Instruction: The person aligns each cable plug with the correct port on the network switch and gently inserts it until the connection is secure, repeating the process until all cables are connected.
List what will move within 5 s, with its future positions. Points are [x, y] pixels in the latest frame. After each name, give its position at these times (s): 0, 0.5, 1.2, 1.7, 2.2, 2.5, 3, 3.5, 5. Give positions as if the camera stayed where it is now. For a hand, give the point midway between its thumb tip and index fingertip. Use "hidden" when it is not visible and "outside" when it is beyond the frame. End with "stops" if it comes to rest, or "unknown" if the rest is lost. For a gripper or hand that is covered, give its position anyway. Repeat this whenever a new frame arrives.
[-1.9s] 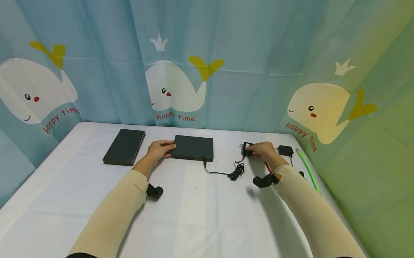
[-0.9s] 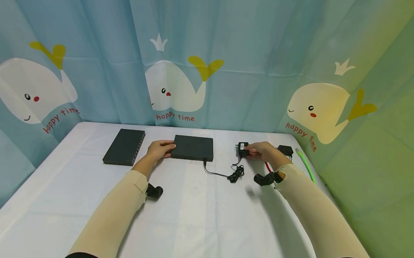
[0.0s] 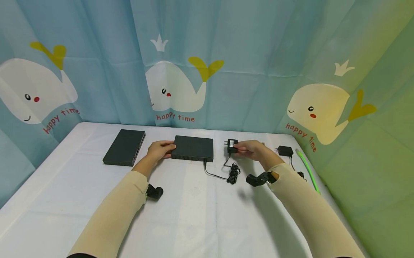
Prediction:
black power adapter with cord: [232, 146] [227, 147] [218, 146] [213, 145] [211, 145] [210, 146] [206, 145] [205, 145] [198, 144]
right hand: [242, 147] [238, 146] [229, 146] [224, 145] [221, 146] [220, 146] [219, 143] [220, 147] [214, 144]

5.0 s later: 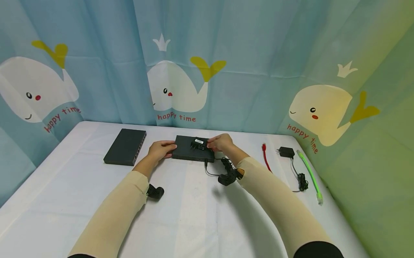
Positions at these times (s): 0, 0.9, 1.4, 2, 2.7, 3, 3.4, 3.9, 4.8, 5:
black power adapter with cord: [199, 144] [191, 144] [191, 144] [191, 144] [192, 145] [192, 145] [193, 146] stops
right hand: [215, 144] [208, 141] [222, 138] [220, 141] [222, 143] [223, 147] [224, 152] [223, 161] stops

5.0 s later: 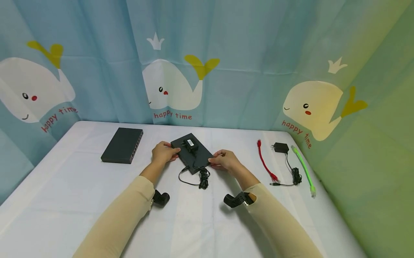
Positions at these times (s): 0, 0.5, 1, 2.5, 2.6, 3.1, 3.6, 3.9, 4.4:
right hand: [218, 158] [214, 151] [215, 155] [210, 161] [210, 161] [205, 157] [205, 157] [221, 149] [265, 137]

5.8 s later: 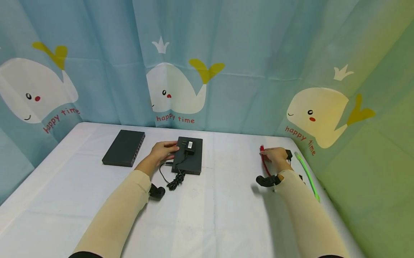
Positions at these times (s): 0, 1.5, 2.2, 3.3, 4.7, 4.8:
red ethernet cable: [266, 167] [250, 166] [238, 167] [225, 171] stops
right hand: [272, 152] [250, 151] [234, 155] [218, 163] stops

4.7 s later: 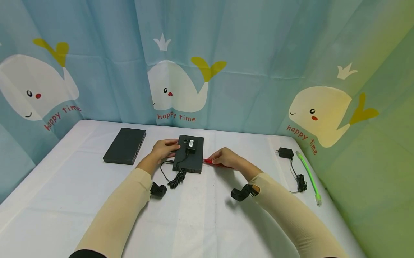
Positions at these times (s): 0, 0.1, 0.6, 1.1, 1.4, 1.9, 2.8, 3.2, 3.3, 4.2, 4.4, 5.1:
red ethernet cable: [226, 167] [226, 167] [226, 165] [226, 166] [226, 166] [220, 162] stops

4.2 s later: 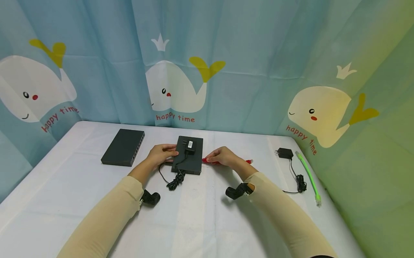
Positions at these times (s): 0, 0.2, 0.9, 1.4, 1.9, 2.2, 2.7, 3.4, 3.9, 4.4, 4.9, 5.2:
red ethernet cable: [219, 163] [219, 163] [219, 163] [218, 163] [221, 163] [221, 163] [221, 163] [221, 163] [222, 168] [218, 177] [211, 173] [212, 175]
left hand: [185, 149] [185, 149] [185, 149] [186, 149] [185, 149] [185, 149] [180, 146] [182, 162] [180, 158] [181, 154] [180, 154] [177, 152]
right hand: [214, 160] [214, 160] [214, 160] [213, 160] [211, 146] [209, 145] [209, 145] [209, 144] [212, 144] [218, 148] [215, 142] [216, 143]

